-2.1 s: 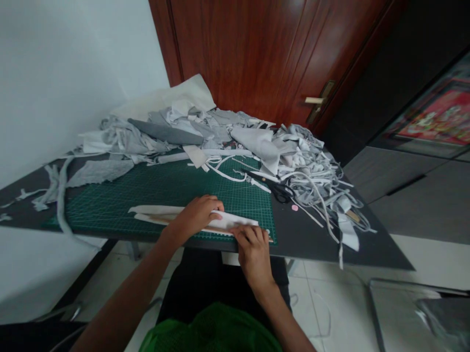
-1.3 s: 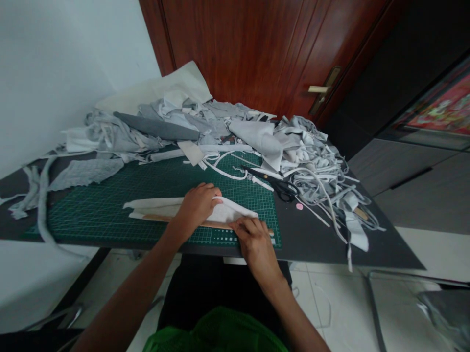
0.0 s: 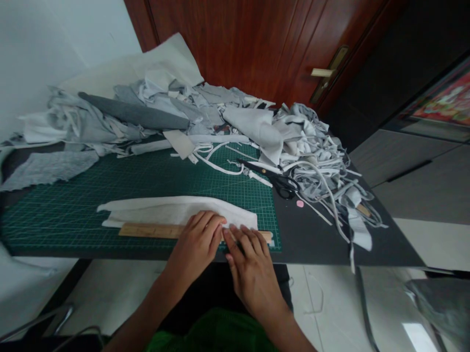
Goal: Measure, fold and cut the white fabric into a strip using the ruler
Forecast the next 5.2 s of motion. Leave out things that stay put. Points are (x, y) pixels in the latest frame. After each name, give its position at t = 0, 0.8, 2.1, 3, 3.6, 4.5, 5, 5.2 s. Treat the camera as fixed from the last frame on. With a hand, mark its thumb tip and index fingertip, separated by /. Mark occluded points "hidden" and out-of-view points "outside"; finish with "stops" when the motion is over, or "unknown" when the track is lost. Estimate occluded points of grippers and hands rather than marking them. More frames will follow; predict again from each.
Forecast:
white fabric strip: (182, 212) (179, 211) (180, 207) (179, 205) (175, 204) (185, 210) stops
wooden ruler: (194, 233) (193, 234) (195, 227) (193, 221) (193, 208) (198, 227) (199, 229) (199, 231)
left hand: (220, 227)/(225, 228) (228, 248)/(232, 232) (183, 238)/(189, 217) (184, 228)/(189, 211) (181, 209)/(185, 210) (190, 206)/(196, 207) (190, 208)/(196, 208) (192, 216)/(199, 206)
right hand: (230, 254)/(222, 231) (248, 239)/(243, 225) (253, 234)/(243, 226) (253, 223)/(243, 218) (246, 213)/(235, 208) (223, 230)/(210, 224) (223, 233)/(210, 226) (223, 237)/(209, 228)

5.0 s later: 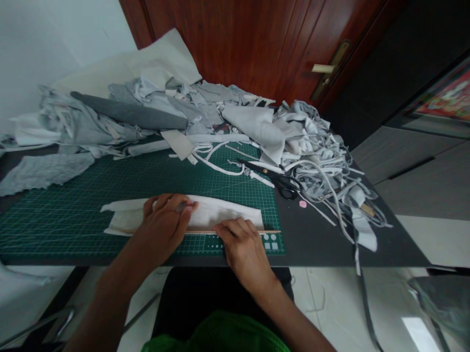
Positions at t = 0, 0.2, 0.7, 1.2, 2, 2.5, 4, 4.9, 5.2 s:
pink tailor's chalk: (303, 203) (303, 203) (303, 203) (303, 203) (303, 203) (303, 203) (302, 209) (200, 228) (198, 228)
left hand: (191, 211)/(196, 210) (193, 219)/(199, 209) (192, 222)/(198, 221) (185, 233)/(189, 227) (177, 241)/(198, 229) (207, 259)/(215, 234) (228, 263)/(226, 237) (227, 264)/(225, 248) (226, 263)/(224, 249)
right hand: (225, 236)/(211, 229) (225, 240)/(210, 231) (225, 240)/(208, 229) (223, 234)/(211, 228) (224, 240)/(211, 230) (219, 257)/(213, 232) (299, 204)/(303, 208) (199, 229)/(198, 234) (197, 228)/(198, 235)

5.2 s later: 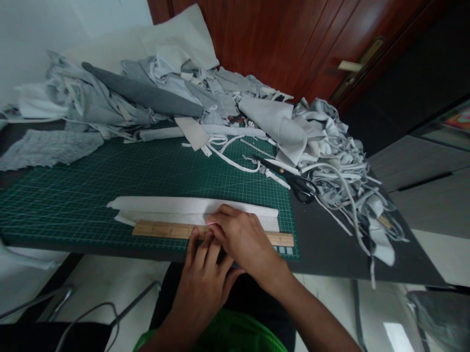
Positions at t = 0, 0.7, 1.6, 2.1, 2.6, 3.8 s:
pink tailor's chalk: (211, 224) (214, 224) (261, 228) (255, 226) (249, 223) (175, 221)
left hand: (239, 263)/(235, 248) (236, 261)/(234, 246) (238, 263)/(240, 234) (238, 262)/(240, 235) (233, 259)/(237, 237) (214, 262)/(225, 254)
right hand: (211, 223)/(210, 231) (216, 225)/(216, 231) (263, 228)/(264, 237) (287, 229)/(282, 233) (249, 225)/(243, 228) (179, 217)/(180, 224)

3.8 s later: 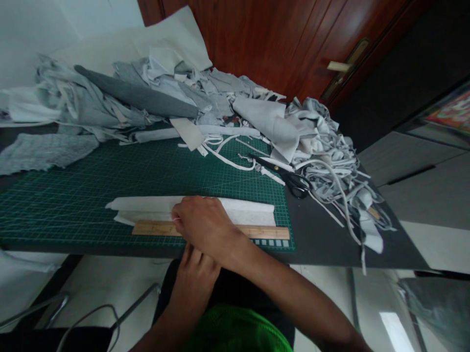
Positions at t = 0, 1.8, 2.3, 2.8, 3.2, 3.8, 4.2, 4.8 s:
pink tailor's chalk: (175, 219) (288, 193) (288, 193) (288, 193) (288, 193) (286, 195) (205, 220) (209, 222)
left hand: (213, 258)/(224, 250) (216, 250)/(239, 227) (217, 252)/(236, 228) (215, 251)/(236, 230) (215, 250)/(235, 230) (219, 252)/(236, 230) (217, 252)/(224, 241) (218, 253)/(227, 241)

